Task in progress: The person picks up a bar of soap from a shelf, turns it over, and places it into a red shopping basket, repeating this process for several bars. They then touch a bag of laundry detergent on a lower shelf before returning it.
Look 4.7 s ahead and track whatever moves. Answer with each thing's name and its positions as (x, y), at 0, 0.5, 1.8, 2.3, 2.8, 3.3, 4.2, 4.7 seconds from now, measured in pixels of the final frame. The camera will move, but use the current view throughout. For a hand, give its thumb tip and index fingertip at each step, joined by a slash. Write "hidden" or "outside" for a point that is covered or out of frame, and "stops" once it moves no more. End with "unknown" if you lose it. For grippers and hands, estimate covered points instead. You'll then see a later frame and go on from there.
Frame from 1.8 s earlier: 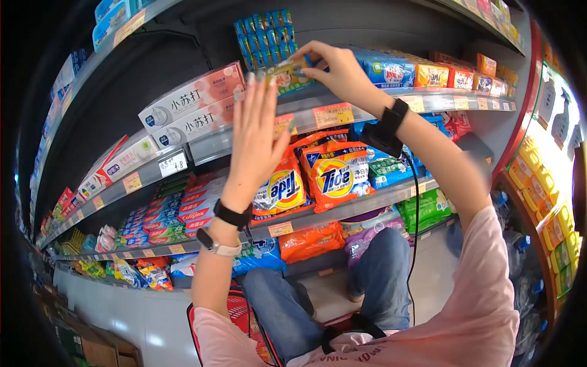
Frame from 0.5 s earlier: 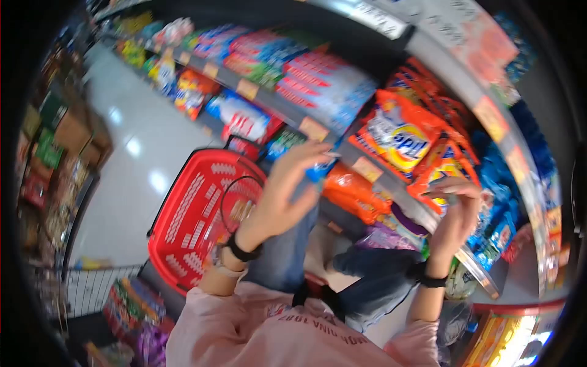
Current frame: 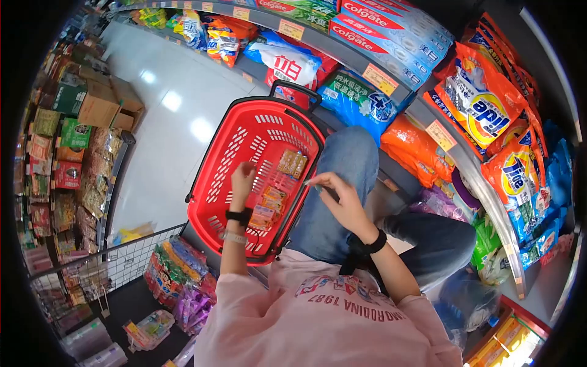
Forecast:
yellow wrapped soap bar: (285, 161) (294, 152) (481, 227) (539, 282) hidden hidden hidden hidden
left hand: (252, 169)/(252, 164) (285, 168)/(284, 154) (310, 163)/(326, 150) (510, 229)/(536, 230) unknown
right hand: (321, 194)/(314, 182) (352, 186)/(345, 174) (406, 217)/(415, 190) (510, 267)/(525, 262) unknown

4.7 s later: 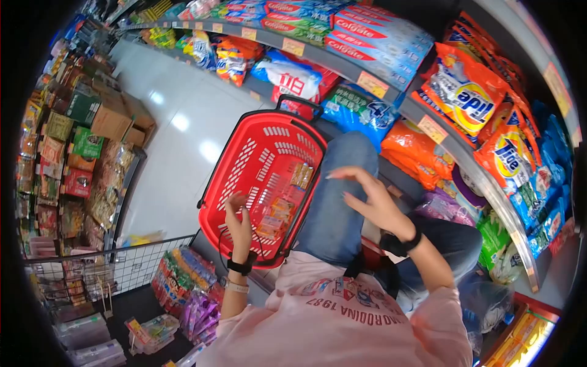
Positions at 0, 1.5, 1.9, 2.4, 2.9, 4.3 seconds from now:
yellow wrapped soap bar: (298, 173) (298, 163) (295, 168) (277, 163) (417, 225) hidden
left hand: (245, 205)/(239, 191) (297, 178)/(289, 172) (289, 181)/(279, 176) (265, 172)/(257, 160) (334, 204)/(330, 168) (442, 193)/(470, 155)
right hand: (348, 198)/(338, 178) (326, 196)/(320, 185) (327, 196)/(323, 186) (324, 200)/(318, 193) (379, 229)/(397, 181) unknown

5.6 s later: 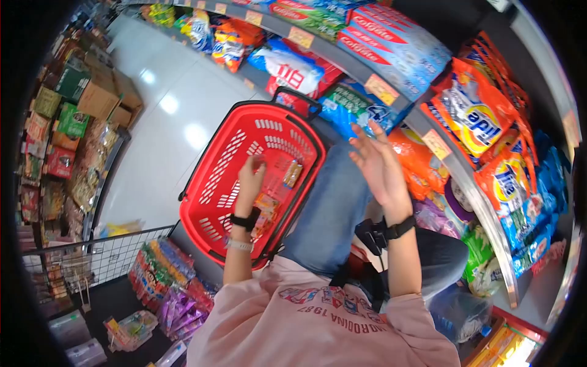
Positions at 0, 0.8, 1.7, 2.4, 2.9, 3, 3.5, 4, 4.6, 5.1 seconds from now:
left hand: (264, 164)/(261, 155) (286, 181)/(280, 178) (269, 175)/(274, 167) unknown
right hand: (374, 140)/(369, 122) (366, 148)/(353, 133) (356, 164)/(342, 146) unknown

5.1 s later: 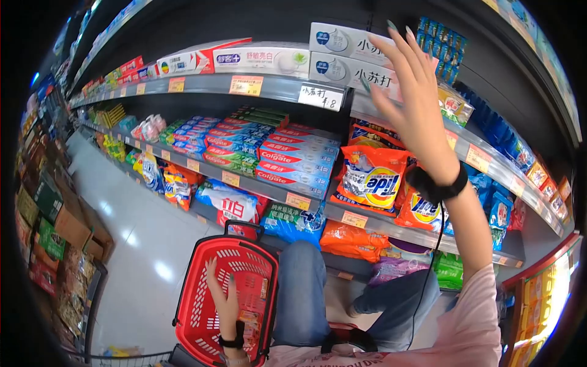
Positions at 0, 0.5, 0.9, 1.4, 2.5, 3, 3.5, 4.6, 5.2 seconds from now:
yellow wrapped soap bar: hidden hidden hidden (264, 286) (238, 271) (358, 242) (468, 107) (453, 111) (453, 111)
left hand: (233, 278)/(217, 260) (227, 277)/(218, 260) (223, 278)/(215, 269) (262, 295)/(259, 290) (238, 283)/(237, 280) (334, 255)/(346, 254) (455, 118)/(467, 112) (442, 129)/(457, 95) (341, 259)/(332, 234)
right hand: (376, 91)/(373, 48) (370, 72)/(364, 35) (319, 174)/(303, 156) (278, 264)/(269, 254) (297, 263)/(288, 251) (385, 257)/(393, 229) (485, 130)/(496, 117) (463, 138)/(484, 109) (455, 274)/(455, 259)

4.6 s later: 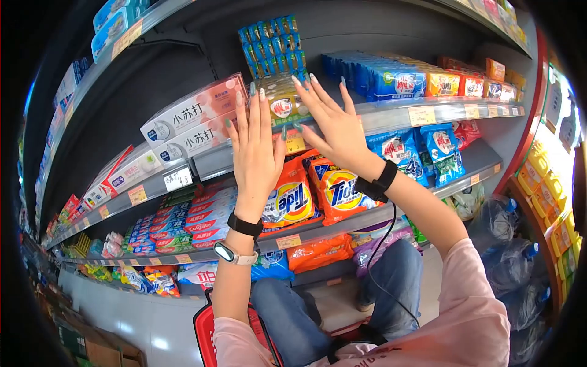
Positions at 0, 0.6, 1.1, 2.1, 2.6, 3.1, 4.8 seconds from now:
left hand: (278, 135)/(264, 97) (273, 289)/(251, 273) (265, 299)/(274, 295) (261, 298)/(268, 293) stops
right hand: (302, 127)/(302, 83) (409, 239)/(402, 224) (415, 252)/(404, 243) unknown

